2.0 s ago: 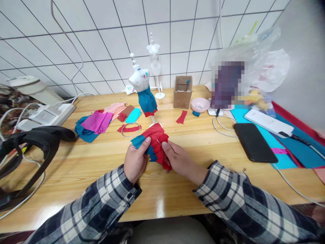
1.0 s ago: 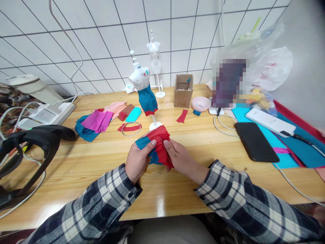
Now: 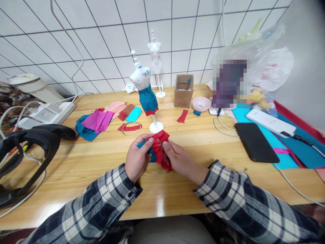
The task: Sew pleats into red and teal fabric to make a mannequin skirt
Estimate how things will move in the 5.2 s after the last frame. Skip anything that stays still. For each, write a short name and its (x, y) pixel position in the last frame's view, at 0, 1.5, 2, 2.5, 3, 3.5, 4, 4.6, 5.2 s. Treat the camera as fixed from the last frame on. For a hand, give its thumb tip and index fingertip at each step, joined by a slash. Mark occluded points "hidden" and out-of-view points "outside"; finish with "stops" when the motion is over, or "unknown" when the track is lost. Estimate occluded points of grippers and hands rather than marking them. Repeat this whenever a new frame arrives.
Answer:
red and teal fabric strip: (156, 149) (151, 145) (151, 145) (151, 148) (152, 148) (152, 149) (154, 150) stops
black thread snips: (162, 145) hidden (169, 155) (168, 157) (165, 155) (163, 152) stops
left hand: (155, 139)/(153, 136) (148, 134)/(144, 132) (147, 135)/(143, 130) (148, 136)/(144, 130) (149, 136)/(145, 130) (150, 138)/(146, 131) (155, 140)/(151, 134) stops
right hand: (163, 142)/(159, 152) (179, 132)/(179, 138) (164, 145)/(168, 160) (164, 147)/(169, 162) (161, 146)/(166, 159) (160, 144)/(161, 155) (161, 144)/(161, 154) (161, 143)/(161, 154) (161, 142)/(159, 148)

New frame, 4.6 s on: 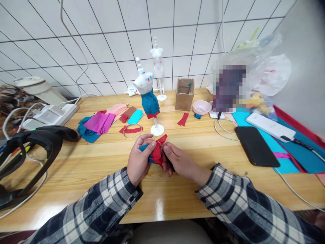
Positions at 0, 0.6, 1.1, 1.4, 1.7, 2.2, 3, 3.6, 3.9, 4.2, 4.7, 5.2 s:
red and teal fabric strip: (155, 152) (156, 154) (155, 155) (148, 155) (147, 156) (145, 155) (144, 154) (147, 150) (144, 149) (151, 150) (155, 147) (163, 154)
black thread snips: (166, 155) (165, 155) (177, 144) (184, 138) (189, 138) (189, 138) (189, 138) (185, 136) (200, 125) stops
crumpled red fabric offcut: hidden (165, 142) (165, 143) (164, 143) (161, 144) (172, 130) (181, 79) (181, 90) (181, 90) hidden hidden hidden
left hand: (157, 143)/(152, 137) (158, 144)/(153, 137) (151, 138)/(147, 131) (146, 135)/(144, 130) (149, 136)/(147, 132) (147, 136)/(146, 132) (148, 138)/(146, 130) (148, 137)/(147, 135) (144, 136)/(141, 129) (131, 129)/(128, 126) (133, 131)/(129, 126) (143, 142)/(143, 135)
right hand: (163, 146)/(162, 156) (163, 145)/(160, 150) (172, 137)/(171, 146) (181, 137)/(182, 133) (166, 148)/(156, 142) (177, 143)/(174, 130) (184, 86)/(183, 80) (188, 137)/(186, 135) (156, 158)/(151, 140) (162, 152)/(158, 134) (178, 152)/(172, 141) (182, 147)/(179, 144)

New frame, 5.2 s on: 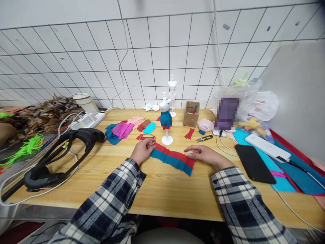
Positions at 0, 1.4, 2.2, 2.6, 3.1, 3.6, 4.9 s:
red and teal fabric strip: (172, 159) (167, 170) (166, 166) stops
thin white tape roll: (149, 138) (145, 132) (161, 138) (172, 152) (168, 144) (166, 145) (164, 152)
narrow red fabric scrap: (143, 138) (151, 131) stops
left hand: (156, 148)/(156, 142) (147, 137)/(149, 134) (157, 140)/(156, 142) (170, 161)/(173, 159) (168, 157)/(173, 153) (167, 157)/(170, 156) (163, 151)/(164, 155)
right hand: (188, 155)/(186, 153) (169, 147)/(165, 144) (172, 151)/(169, 143) (176, 147)/(171, 143) (171, 151)/(174, 145) (169, 155)/(171, 145) (169, 155)/(168, 157)

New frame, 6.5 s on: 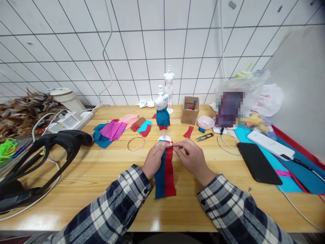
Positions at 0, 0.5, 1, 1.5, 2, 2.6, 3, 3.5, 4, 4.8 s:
small white tape piece: (171, 144) (173, 150) (172, 149) (170, 150) (172, 151) (178, 143) (188, 108) hidden hidden hidden
left hand: (164, 143)/(174, 146) (171, 151)/(177, 153) (171, 152)/(172, 154) (168, 151)/(173, 153) (170, 153)/(173, 155) (172, 157)/(175, 158) (172, 158)/(176, 159) (170, 153)/(174, 153) (170, 152)/(173, 152) (172, 156)/(175, 152)
right hand: (177, 149)/(174, 146) (177, 149)/(174, 150) (173, 151)/(171, 151) (173, 152)/(170, 152) (173, 151)/(172, 151) (177, 140)/(183, 142) (191, 106)/(189, 104) (190, 123)/(186, 121) (171, 150)/(171, 149) (184, 147)/(182, 145)

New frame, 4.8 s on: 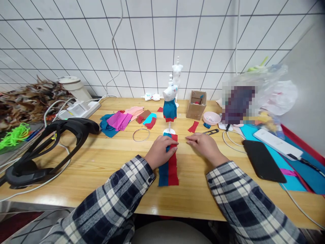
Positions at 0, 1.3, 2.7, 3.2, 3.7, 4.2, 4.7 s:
thin white tape roll: (141, 135) (141, 135) (143, 134) (169, 140) (169, 139) (169, 140) (168, 142)
left hand: (176, 148)/(179, 145) (183, 148)/(180, 145) (146, 139)/(143, 140) (171, 149)/(174, 149) (170, 150)/(176, 147) stops
right hand: (188, 140)/(186, 139) (191, 142)/(184, 139) (186, 139)/(183, 140) (175, 146)/(172, 135) (172, 148)/(174, 136) (172, 149)/(180, 147) (176, 143)/(175, 144)

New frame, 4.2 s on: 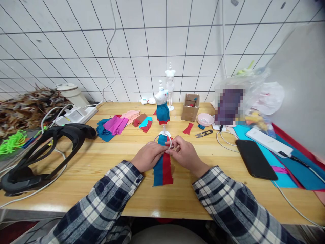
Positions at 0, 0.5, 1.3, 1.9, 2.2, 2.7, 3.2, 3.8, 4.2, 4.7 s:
thin white tape roll: (163, 142) (162, 144) (159, 150) (139, 131) (135, 135) (148, 133) stops
left hand: (164, 153)/(170, 150) (165, 152)/(168, 148) (163, 150)/(164, 153) (147, 137)/(145, 136) (146, 136)/(144, 137) (150, 137)/(145, 140) (153, 141)/(155, 139) (173, 142)/(169, 147) (169, 146)/(168, 150) (167, 144)/(171, 144)
right hand: (166, 151)/(174, 149) (171, 145)/(169, 146) (167, 150)/(164, 150) (172, 141)/(172, 143) (171, 144)/(170, 145) (171, 144)/(171, 144) (171, 144)/(171, 144) (171, 143)/(172, 145) (169, 145)/(170, 146) (171, 145)/(168, 144)

